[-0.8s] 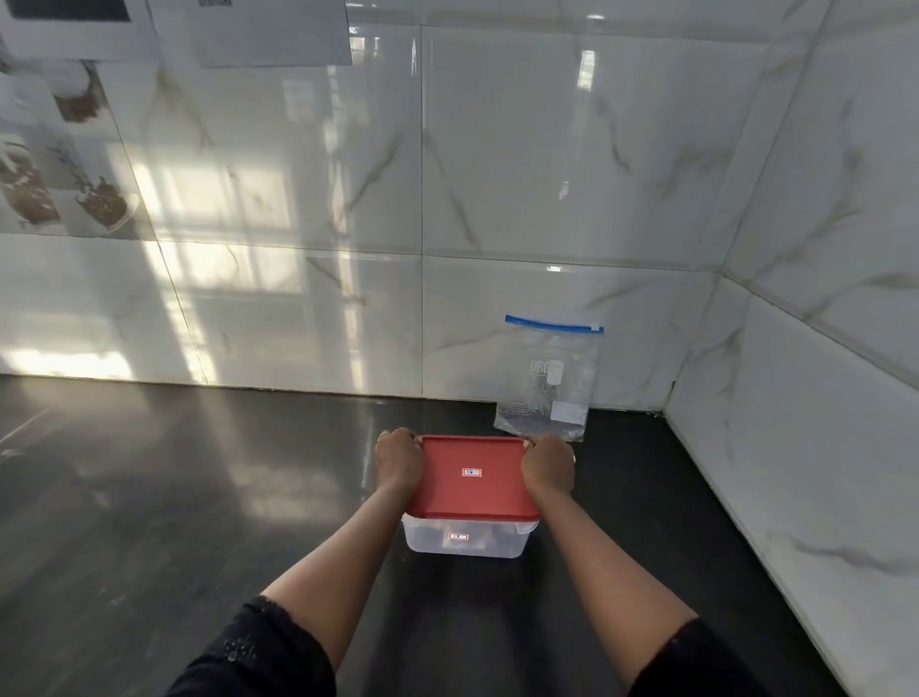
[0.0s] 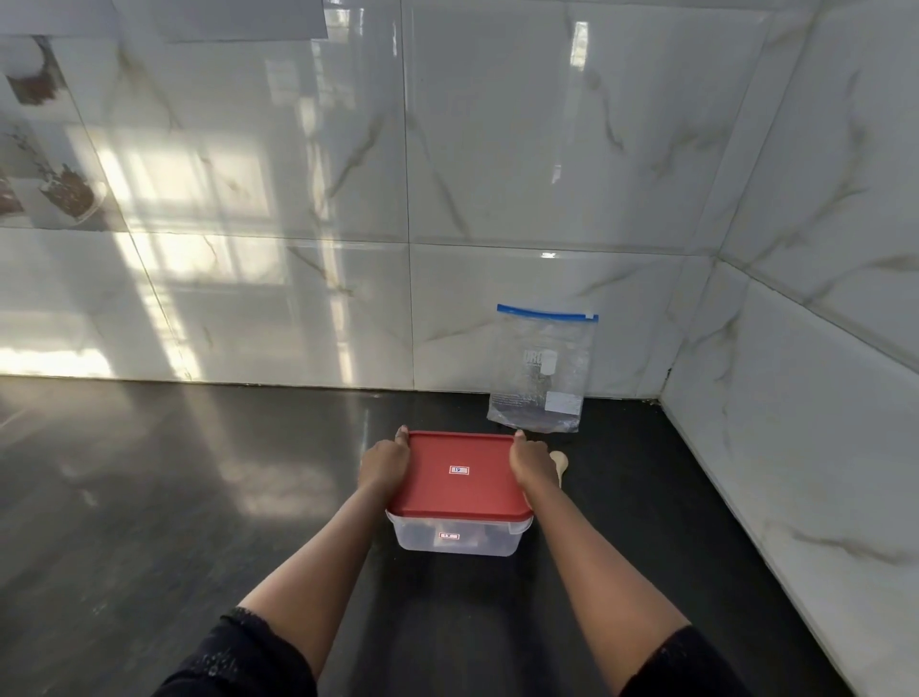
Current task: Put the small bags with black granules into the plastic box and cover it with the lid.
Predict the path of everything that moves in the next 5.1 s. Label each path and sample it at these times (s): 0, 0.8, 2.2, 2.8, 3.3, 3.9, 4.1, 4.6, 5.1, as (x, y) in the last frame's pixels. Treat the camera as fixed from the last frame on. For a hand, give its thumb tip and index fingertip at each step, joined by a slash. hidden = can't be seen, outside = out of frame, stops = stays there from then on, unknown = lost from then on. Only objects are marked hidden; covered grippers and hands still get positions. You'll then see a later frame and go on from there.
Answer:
clear plastic box with red lid: (459, 489) (447, 474) (400, 409) (401, 390) stops
small wooden spoon: (559, 473) (559, 473) (565, 470) (471, 433) (461, 423) (461, 423) (461, 423) (462, 422) (475, 426)
left hand: (400, 428)/(395, 456) (391, 419)/(383, 444) (416, 429)/(419, 381) (415, 415)/(417, 367) (413, 412)/(416, 364) (415, 411)/(417, 364) (413, 411)/(417, 364) (415, 409)/(418, 363) (421, 407)/(424, 365)
right hand: (529, 433)/(530, 447) (511, 428)/(507, 463) (568, 489)/(560, 480) (462, 440)/(473, 437) (478, 414)/(479, 421) (559, 405)/(581, 394) (574, 403)/(585, 394) (464, 418)/(475, 428) (483, 432)/(482, 435)

